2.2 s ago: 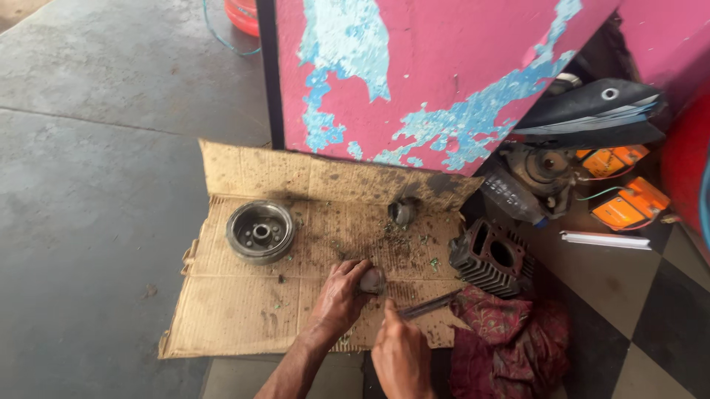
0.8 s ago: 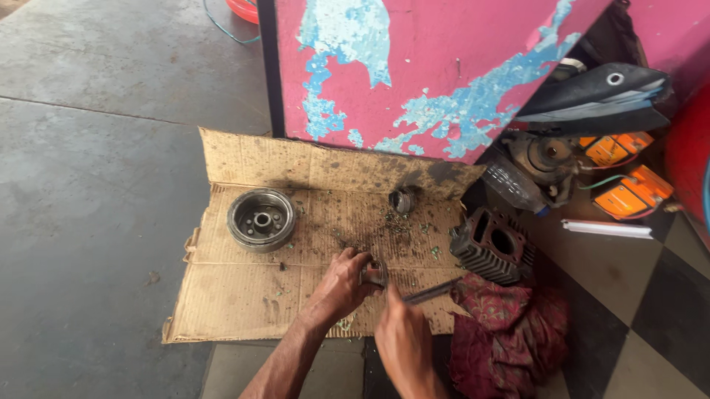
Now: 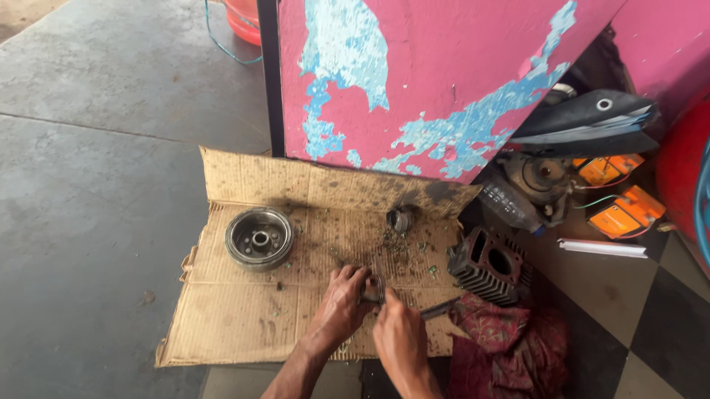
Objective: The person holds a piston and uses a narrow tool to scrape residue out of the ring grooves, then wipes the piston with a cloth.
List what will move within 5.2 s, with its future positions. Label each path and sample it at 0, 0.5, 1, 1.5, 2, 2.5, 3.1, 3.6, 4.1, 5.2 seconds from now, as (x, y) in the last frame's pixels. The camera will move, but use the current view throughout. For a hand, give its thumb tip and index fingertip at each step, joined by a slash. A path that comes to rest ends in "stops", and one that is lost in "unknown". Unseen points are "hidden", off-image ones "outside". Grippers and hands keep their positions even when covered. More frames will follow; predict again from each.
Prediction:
right hand: (387, 308)/(389, 292) (384, 317)/(389, 292) (389, 322)/(393, 298) (388, 320)/(393, 295) (387, 315)/(391, 292) (388, 304)/(387, 285) (386, 333)/(391, 310) (387, 325)/(393, 305) (388, 329)/(394, 303) (385, 320)/(388, 298)

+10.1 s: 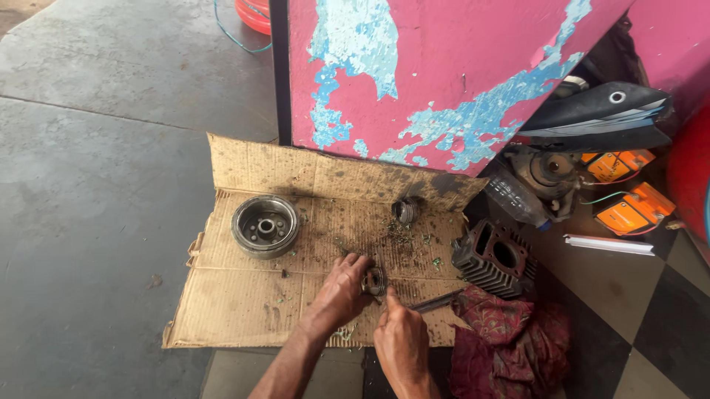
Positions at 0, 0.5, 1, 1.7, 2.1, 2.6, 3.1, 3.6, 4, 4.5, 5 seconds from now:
small metal piston: (373, 282) (375, 277) (373, 279) (371, 280) (372, 275) (370, 281) (372, 288) (374, 286) (360, 247) (355, 267) (343, 257)
narrow flat scraping blade: (386, 280) (387, 275) (383, 272) (381, 281) (385, 278) (380, 276) (382, 277) (399, 268) (403, 286) (409, 288) (401, 293)
left hand: (373, 295)/(376, 262) (377, 289)/(369, 250) (373, 294)/(369, 271) (373, 291)/(374, 257) (375, 290)/(368, 257) (369, 296)/(370, 266) (373, 300)/(370, 276) (371, 300)/(375, 275) (377, 265)/(356, 235) (361, 283)/(351, 254) (361, 270)/(335, 253)
right hand: (388, 313)/(393, 290) (391, 296)/(391, 274) (389, 294)/(390, 274) (388, 313)/(392, 287) (390, 308)/(393, 285) (385, 295)/(387, 281) (384, 300)/(385, 286) (401, 293)/(397, 278) (415, 311)/(407, 298) (415, 311)/(414, 298) (412, 319)/(403, 306)

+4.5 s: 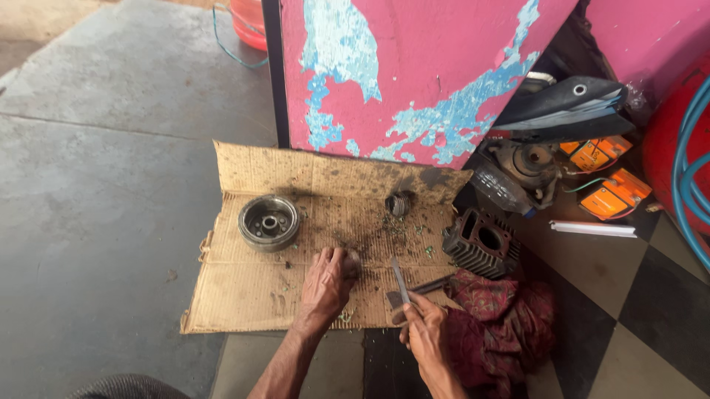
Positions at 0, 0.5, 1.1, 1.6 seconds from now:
small metal piston: (348, 264) (336, 256) (321, 261) (341, 252)
narrow flat scraping blade: (401, 284) (392, 287) (369, 325) (390, 310)
left hand: (354, 279)/(344, 252) (353, 266)/(329, 253) (337, 261)/(318, 261) (319, 242)/(342, 239)
right hand: (406, 304)/(405, 293) (402, 310)/(395, 299) (394, 373)/(382, 347) (403, 336)/(402, 320)

